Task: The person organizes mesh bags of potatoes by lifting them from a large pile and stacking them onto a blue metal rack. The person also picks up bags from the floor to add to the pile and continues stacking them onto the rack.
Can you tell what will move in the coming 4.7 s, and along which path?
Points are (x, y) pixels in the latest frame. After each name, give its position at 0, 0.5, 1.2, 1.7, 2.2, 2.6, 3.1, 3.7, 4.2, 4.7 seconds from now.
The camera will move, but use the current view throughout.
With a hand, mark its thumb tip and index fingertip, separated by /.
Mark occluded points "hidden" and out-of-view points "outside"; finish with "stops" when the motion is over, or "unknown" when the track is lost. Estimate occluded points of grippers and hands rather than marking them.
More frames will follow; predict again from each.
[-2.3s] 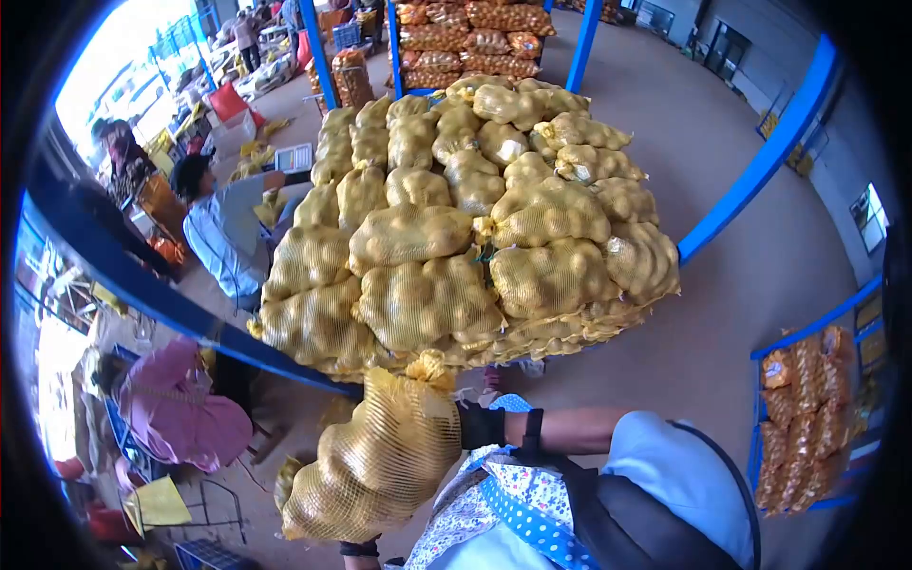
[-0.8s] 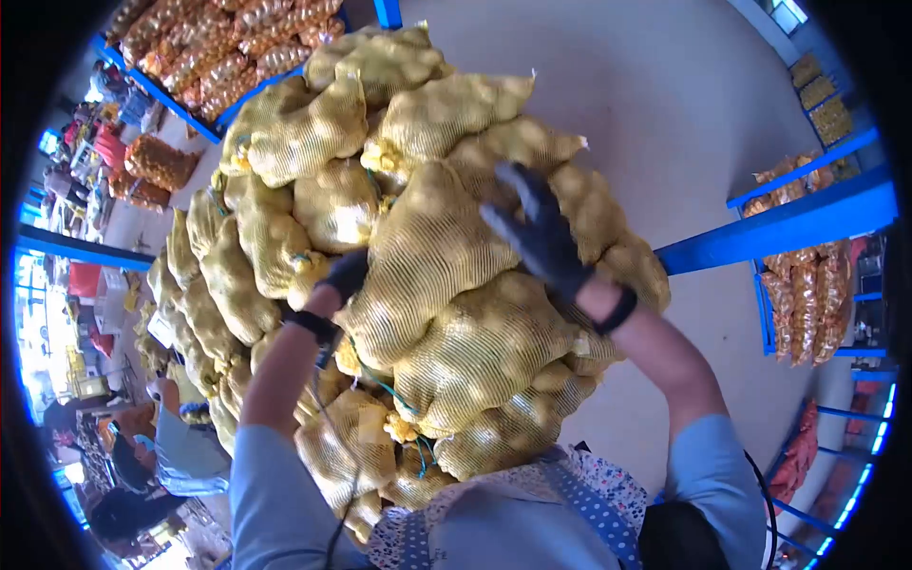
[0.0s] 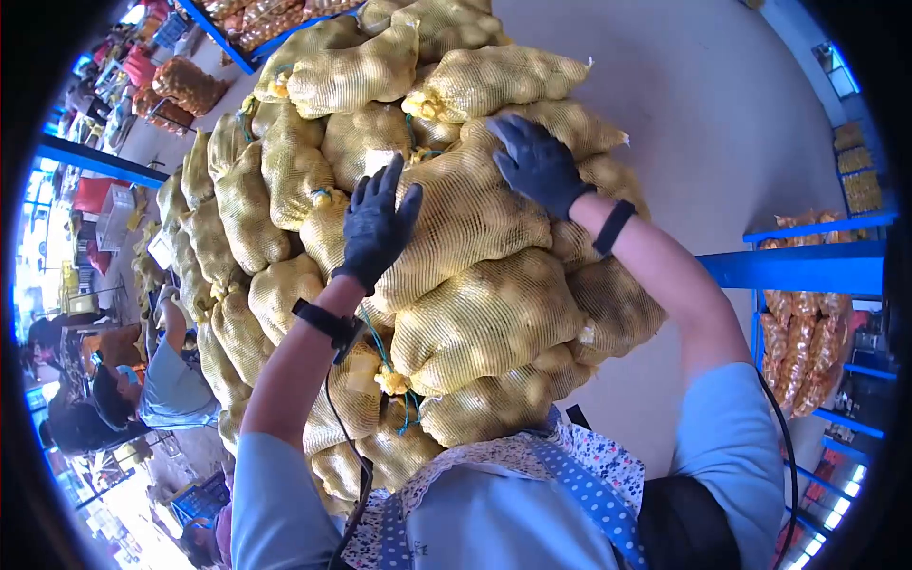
yellow mesh bag of potatoes: (453, 221) (455, 221) (419, 258) hidden hidden hidden hidden (484, 315) stops
yellow mesh bag of potatoes: (360, 516) (360, 516) (360, 516) (360, 516) (360, 516) (360, 516) (363, 516) outside outside outside
yellow mesh bag of potatoes: (367, 460) (367, 460) (367, 460) (367, 460) (367, 460) (367, 460) (372, 458) (386, 565) outside (326, 557)
left hand: (430, 196)/(404, 159) (425, 212)/(395, 179) (365, 439)/(339, 395) outside (429, 564)/(429, 564) (372, 533)/(358, 532) (387, 536)/(388, 536) outside outside outside
right hand: (490, 154)/(490, 129) (461, 161)/(453, 147) (446, 179)/(442, 144) (396, 531)/(411, 523) (372, 529)/(377, 524) (411, 471)/(410, 459) (401, 466)/(403, 466) outside outside outside

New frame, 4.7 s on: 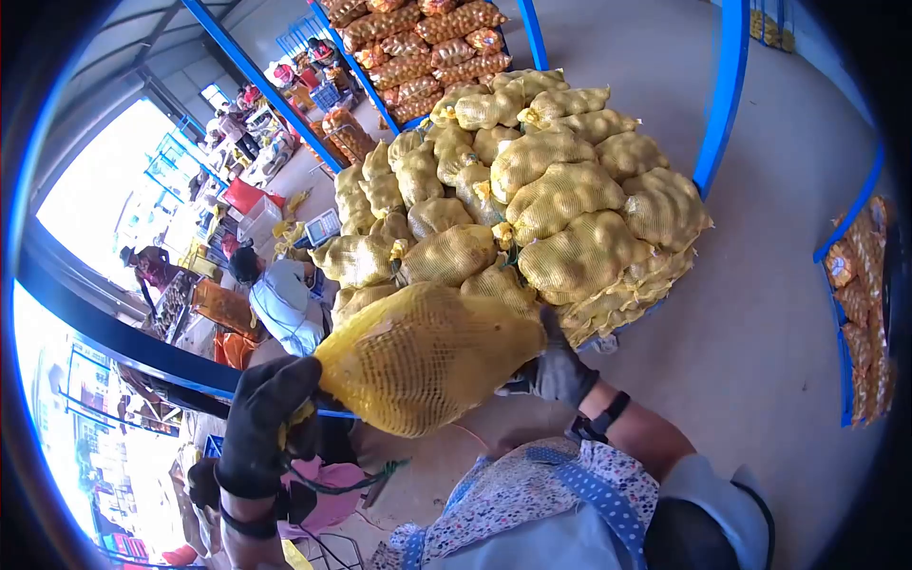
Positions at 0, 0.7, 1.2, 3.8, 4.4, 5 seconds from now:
yellow mesh bag of potatoes: (425, 356) (423, 137) (449, 205) (438, 210) stops
yellow mesh bag of potatoes: (373, 390) (384, 343) stops
yellow mesh bag of potatoes: (358, 259) (358, 259) (358, 259) (320, 235) (365, 272) (367, 270)
left hand: (307, 366)/(328, 397) (346, 132)/(355, 137) (416, 201)/(405, 192) (297, 243)/(303, 239) (336, 248)/(328, 251) (339, 260)/(334, 250)
right hand: (529, 317)/(483, 344) (478, 129)/(482, 123) (481, 205)/(488, 198) (336, 226)/(310, 208) (346, 243)/(355, 231) (348, 244)/(361, 227)

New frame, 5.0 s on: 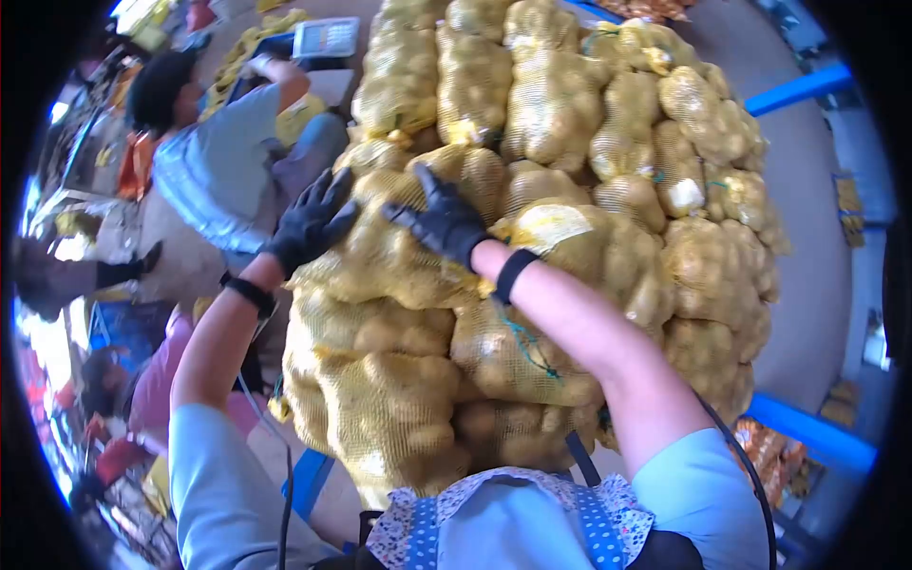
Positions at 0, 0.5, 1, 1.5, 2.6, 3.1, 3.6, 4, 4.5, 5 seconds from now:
yellow mesh bag of potatoes: (395, 425) (395, 436) (399, 272) (414, 140) (424, 128) (429, 145) (418, 161) (391, 127) (422, 128) (422, 128)
yellow mesh bag of potatoes: (392, 245) (375, 237) stops
left hand: (347, 215)/(340, 173) (345, 434)/(342, 416) (302, 326)/(273, 188) (346, 182)/(372, 183) (332, 128)/(331, 138) (336, 125)/(351, 123) (379, 111)/(386, 83) (307, 169)/(315, 161) (292, 300)/(300, 287) (306, 331)/(319, 327)
right hand: (387, 212)/(425, 164) (432, 418)/(424, 396) (484, 147)/(436, 119) (377, 109)/(411, 79) (462, 103)/(490, 75) (492, 124)/(530, 121) (406, 126)/(419, 90) (378, 167)/(379, 121) (394, 349)/(392, 315) (396, 344)/(419, 326)

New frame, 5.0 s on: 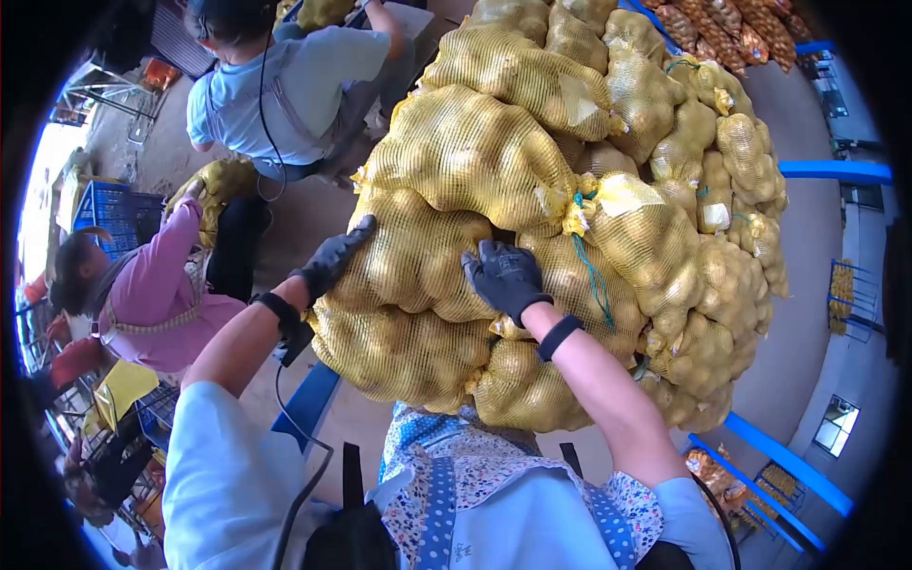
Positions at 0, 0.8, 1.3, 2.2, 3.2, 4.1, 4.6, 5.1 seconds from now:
yellow mesh bag of potatoes: (644, 245) (644, 245) (644, 245) (657, 251) (656, 245) (715, 262) stops
yellow mesh bag of potatoes: (748, 157) (748, 157) (748, 157) (748, 157) (748, 157) (748, 157) (759, 162) (751, 234)
left hand: (366, 227)/(370, 232) (405, 388)/(408, 361) (456, 275)/(451, 234) (680, 211)/(676, 175) (667, 256)/(666, 210) (747, 303)/(757, 272) (751, 300)/(755, 266) (749, 193)/(740, 169)
right hand: (464, 263)/(483, 254) (608, 420)/(616, 397) (594, 468)/(589, 465) (697, 334)/(719, 320) (708, 379)/(727, 354) (781, 258)/(776, 243) (780, 170)/(786, 153) (786, 279)/(783, 262)

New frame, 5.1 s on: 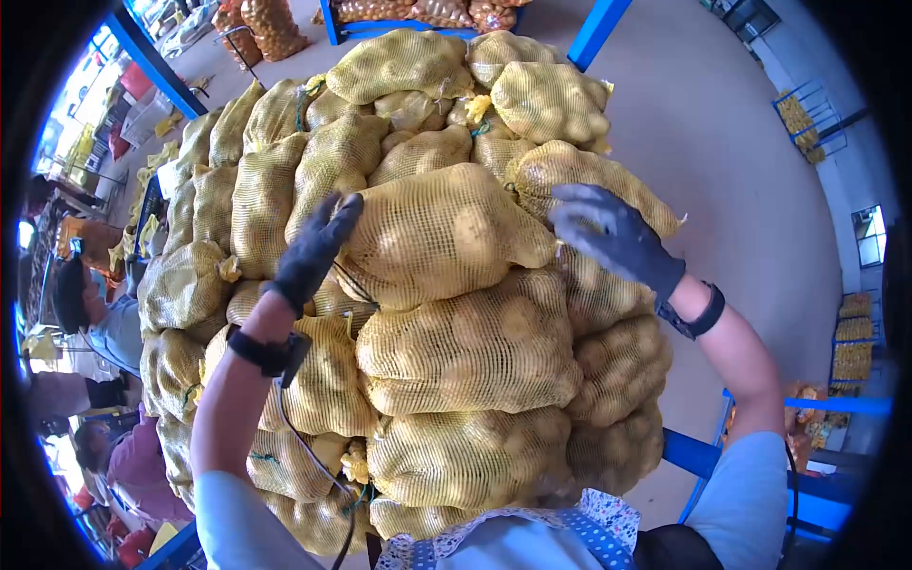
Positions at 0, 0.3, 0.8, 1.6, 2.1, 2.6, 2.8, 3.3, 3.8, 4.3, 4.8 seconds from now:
yellow mesh bag of potatoes: (439, 235) (427, 231) (439, 145) (449, 217) (439, 225) (440, 234) (431, 227) (439, 221) stops
left hand: (336, 209)/(327, 184) (330, 228)/(340, 213) (291, 171)/(297, 146) (434, 218)/(418, 169) (452, 230)/(435, 176) (396, 234)/(378, 195) (382, 226)/(359, 193) (502, 224)/(485, 170) (516, 232)/(499, 173) (437, 498)/(425, 480) outside/(609, 557)
right hand: (560, 251)/(551, 217) (500, 219)/(476, 191) (559, 174)/(538, 119) (461, 218)/(484, 164) (441, 181)/(446, 138) (455, 196)/(456, 187) (452, 196)/(452, 182) (528, 152)/(528, 133) (514, 167)/(515, 135) (523, 496)/(523, 469) unknown

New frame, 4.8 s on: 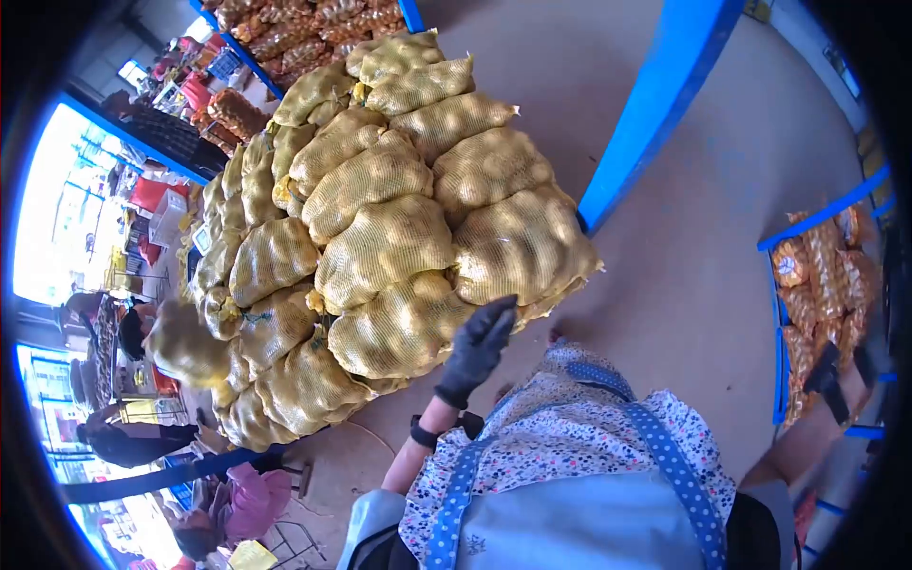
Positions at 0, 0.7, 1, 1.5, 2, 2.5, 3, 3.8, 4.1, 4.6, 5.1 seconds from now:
left hand: (504, 319)/(506, 300) (562, 259)/(526, 240) (552, 265)/(523, 260) (552, 262)/(523, 251) (581, 151)/(575, 170) (524, 120)/(521, 136) (340, 146)/(336, 153) (498, 244)/(504, 268) (458, 163)/(455, 183) (434, 107)/(425, 116) (437, 67)/(418, 76)

